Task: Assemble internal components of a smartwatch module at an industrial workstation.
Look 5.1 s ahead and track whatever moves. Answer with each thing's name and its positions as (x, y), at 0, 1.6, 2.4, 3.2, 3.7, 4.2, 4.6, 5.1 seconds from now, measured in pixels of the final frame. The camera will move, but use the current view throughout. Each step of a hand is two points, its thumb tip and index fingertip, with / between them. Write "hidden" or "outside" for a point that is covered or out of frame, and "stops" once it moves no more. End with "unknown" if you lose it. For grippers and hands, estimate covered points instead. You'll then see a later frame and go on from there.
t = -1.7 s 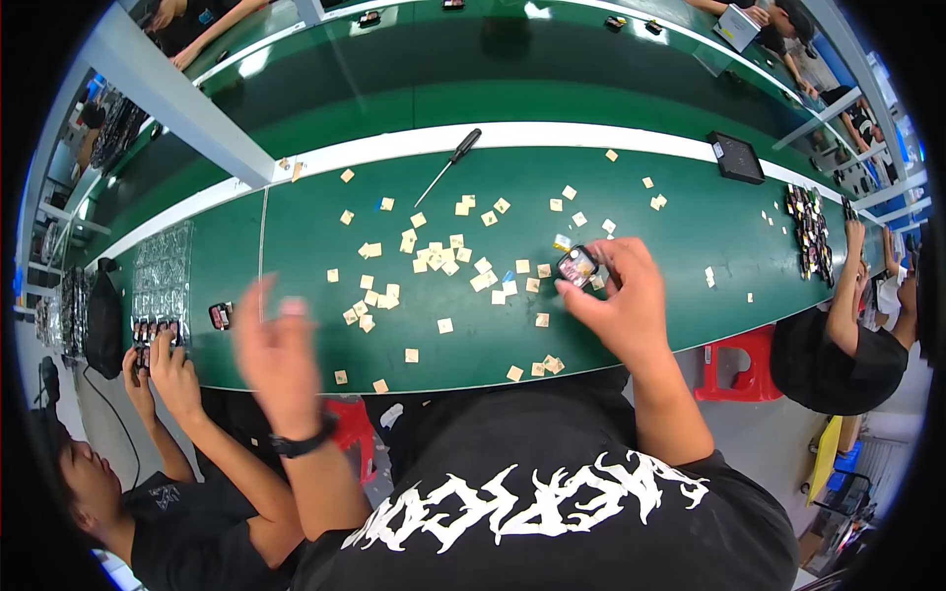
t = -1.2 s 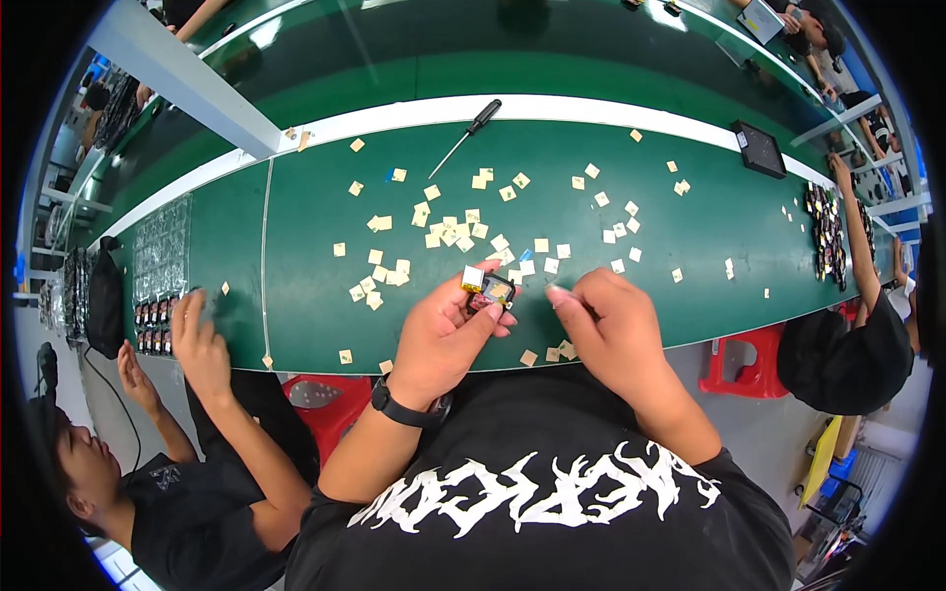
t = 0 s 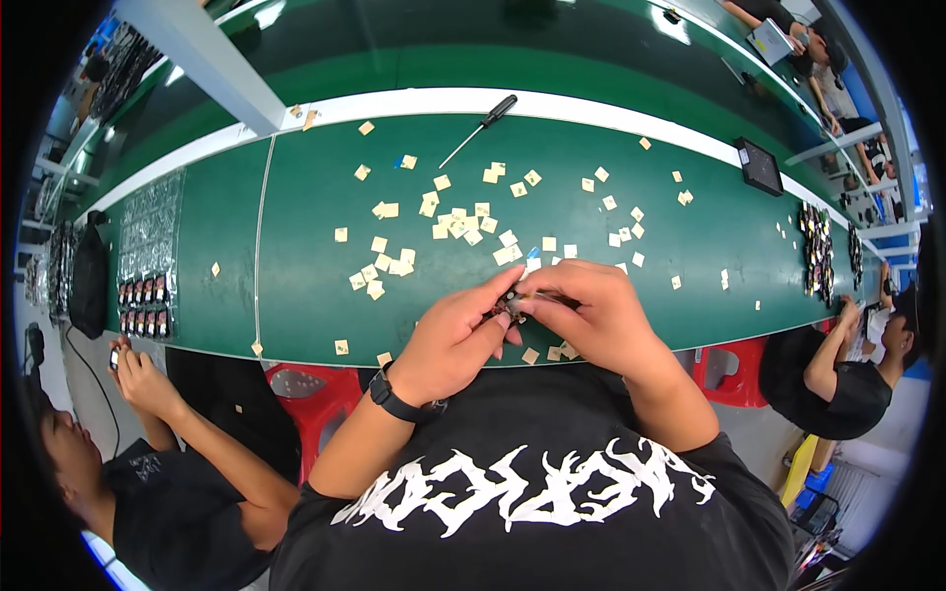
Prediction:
black smartwatch module: (507, 306) (513, 298) (503, 290) (488, 287) (483, 318) (470, 327) (479, 333) (226, 275)
metal tweezers: (550, 298) (548, 308) (541, 292) hidden hidden hidden (572, 338) (628, 297)
left hand: (503, 318)/(521, 270) (503, 310)/(520, 276) (498, 308)/(510, 265) (489, 296)/(491, 255) (461, 340)/(483, 267) (483, 334)/(485, 284) (494, 335)/(502, 310) (227, 276)/(216, 262)
right hand: (531, 302)/(526, 291) (530, 313)/(529, 304) (518, 308)/(513, 301) (558, 265)/(559, 276) (595, 258)/(587, 281) (553, 317)/(570, 328) (537, 346)/(544, 335) (603, 305)/(586, 313)

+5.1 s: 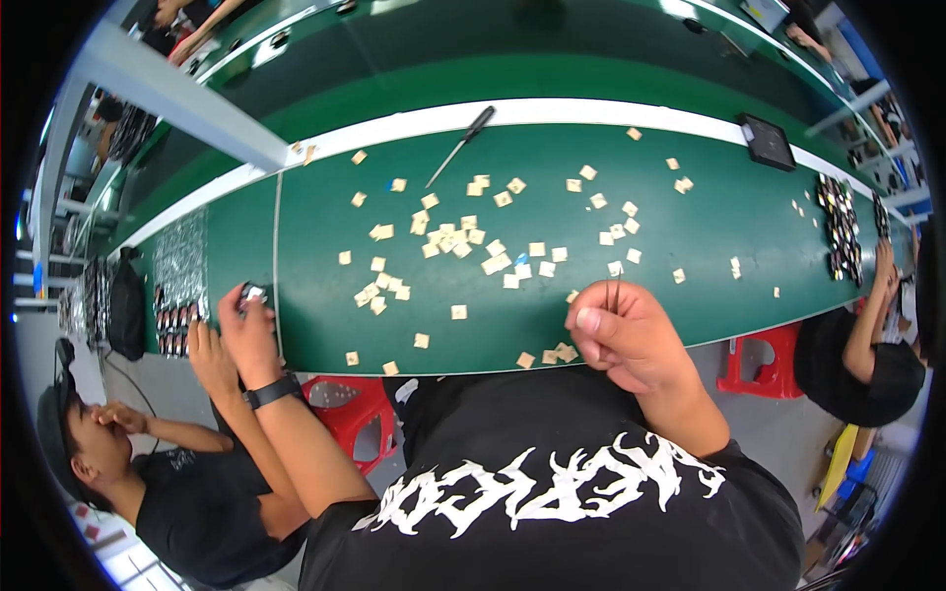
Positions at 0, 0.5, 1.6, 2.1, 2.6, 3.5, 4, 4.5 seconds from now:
metal tweezers: (613, 297) (678, 330) (647, 342) (627, 334) (622, 318) (622, 314) (622, 319) (615, 325)
left hand: (254, 298)/(243, 286) (225, 269)/(211, 272) (649, 408)/(672, 387) (628, 393)/(653, 380) (585, 380)/(613, 361) (575, 373)/(600, 362) (585, 379)/(611, 368) (571, 395)/(600, 382)
right hand: (586, 307)/(571, 316) (713, 369)/(665, 384) (652, 400)/(613, 397) (624, 403)/(601, 394) (645, 375)/(612, 356) (626, 390)/(607, 358) (645, 390)/(609, 362) (616, 401)/(602, 363)

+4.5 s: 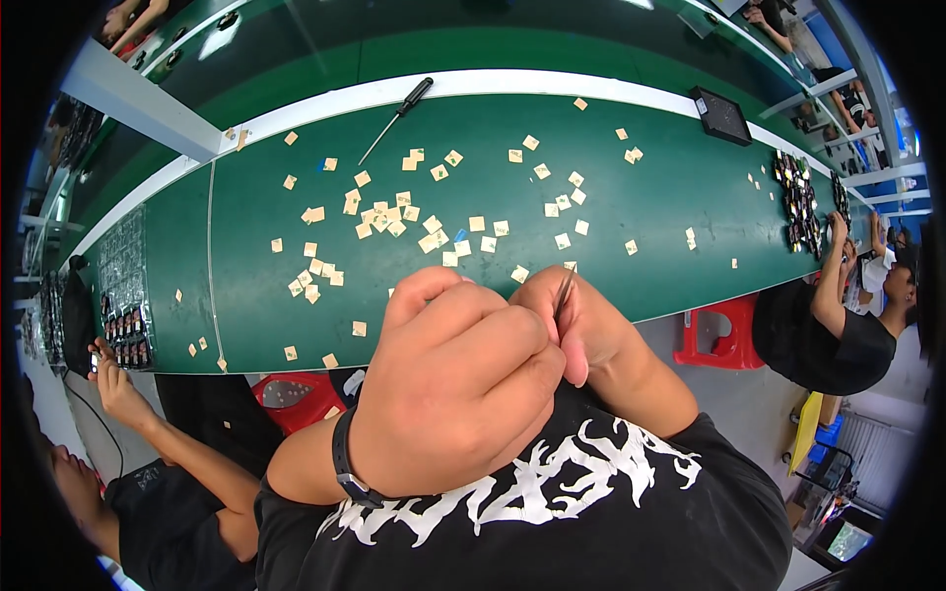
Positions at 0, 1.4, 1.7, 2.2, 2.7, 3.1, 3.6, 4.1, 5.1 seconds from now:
metal tweezers: (563, 298) (551, 304) (575, 294) (611, 305) hidden hidden hidden hidden (491, 324)
left hand: (520, 378)/(550, 363) (540, 359)/(565, 337) (538, 353)/(562, 342) (588, 362)/(606, 356) (581, 307)/(592, 297) (444, 286)/(428, 295) (454, 312)/(436, 315) (468, 324)/(449, 331) (409, 321)/(419, 286)
right hand: (572, 382)/(552, 341) (596, 334)/(541, 351) (601, 339)/(567, 334) (614, 364)/(600, 343) (676, 273)/(665, 287) (779, 239)/(805, 254) (787, 227)/(799, 242) (787, 229)/(791, 249) (463, 355)/(446, 277)

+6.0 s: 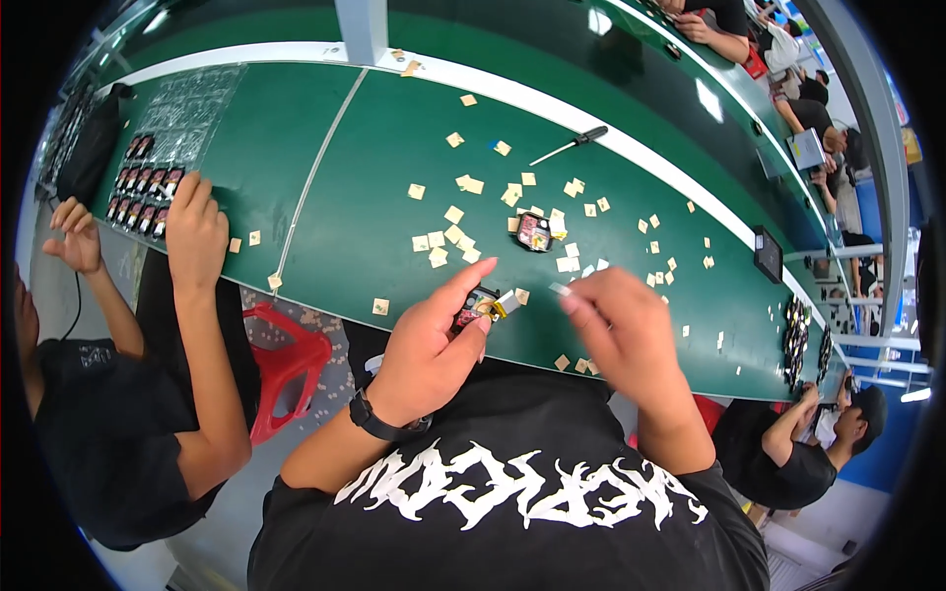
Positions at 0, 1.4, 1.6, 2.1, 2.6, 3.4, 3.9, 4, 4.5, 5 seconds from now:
black smartwatch module: (480, 309) (526, 315) (528, 314) (516, 314) (522, 317) (529, 318) (518, 314) stops
metal tweezers: hidden (539, 325) (538, 326) (549, 333) (563, 330) (559, 327) (557, 322) (559, 324) (564, 324) (557, 314)
left hand: (481, 328)/(490, 267) (497, 336)/(530, 275) (498, 334)/(530, 276) (495, 329)/(529, 286) (505, 335)/(525, 286) (503, 335)/(534, 275) (502, 335)/(528, 271) (501, 335)/(527, 271) (501, 340)/(530, 277) (504, 332)/(524, 290)
right hand: (578, 300)/(579, 285) (551, 337)/(556, 328) (552, 338)/(555, 330) (541, 341)/(543, 332) (530, 334)/(528, 331) (524, 331)/(521, 322) (527, 327)/(527, 313) (529, 326)/(529, 313) (521, 329)/(529, 322) (517, 324)/(526, 324)

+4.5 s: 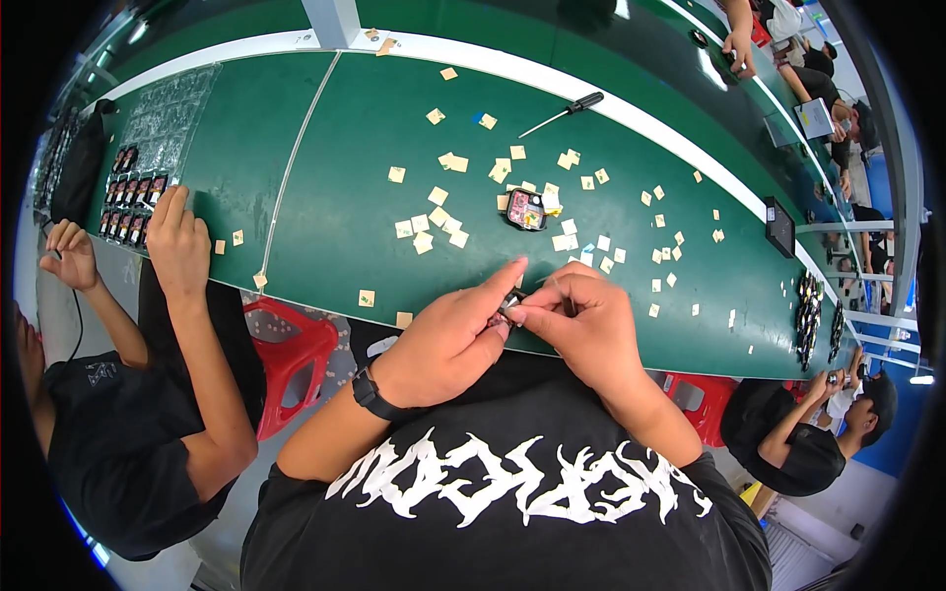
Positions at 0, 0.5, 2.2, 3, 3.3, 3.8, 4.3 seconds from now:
black smartwatch module: (508, 306) (507, 302) (241, 186) hidden hidden hidden hidden
black smartwatch module: (525, 208) (525, 208) (530, 273) (519, 258) (518, 256) (524, 264) (526, 266)
metal tweezers: (563, 307) (556, 296) hidden (576, 286) (558, 275) (549, 280) (556, 284)
left hand: (495, 326)/(524, 258) (498, 318)/(519, 272) (512, 287)/(524, 242) (517, 266)/(522, 235) (516, 266)/(520, 237) (514, 270)/(521, 252) (513, 267)/(526, 242)
right hand: (517, 314)/(526, 305) (513, 308)/(523, 308) (574, 297)/(579, 258) (580, 300)/(583, 287) (570, 293)/(573, 281) (561, 291)/(560, 284) (556, 295)/(558, 283)

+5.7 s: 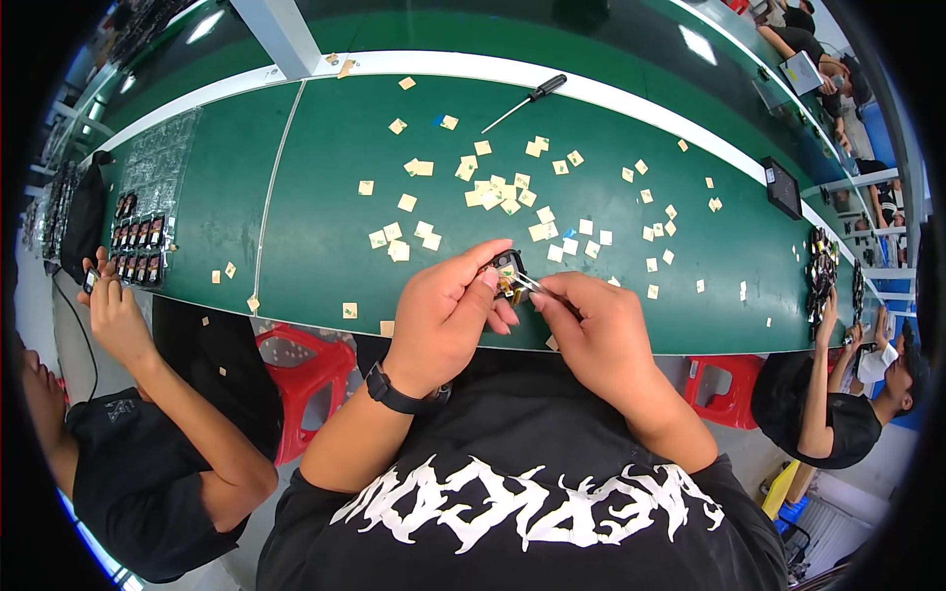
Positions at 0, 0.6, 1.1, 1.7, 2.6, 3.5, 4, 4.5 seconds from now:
black smartwatch module: (506, 272) (495, 270) (503, 277) (512, 268) (497, 259) (475, 260) (467, 259) (469, 254)
metal tweezers: (550, 294) (566, 295) (550, 299) (560, 288) (554, 275) hidden hidden hidden
left hand: (491, 275)/(507, 249) (495, 279)/(506, 247) (500, 286)/(518, 257) (500, 282)/(518, 252) (491, 277)/(502, 240) (464, 271)/(477, 233) (462, 264)/(469, 230) (462, 277)/(463, 217)
right hand: (542, 301)/(545, 291) (528, 291)/(531, 289) (530, 301)/(531, 290) (532, 290)/(532, 282) (514, 270)/(516, 265) (613, 272)/(613, 241) (790, 316)/(805, 329) (794, 301)/(815, 305)

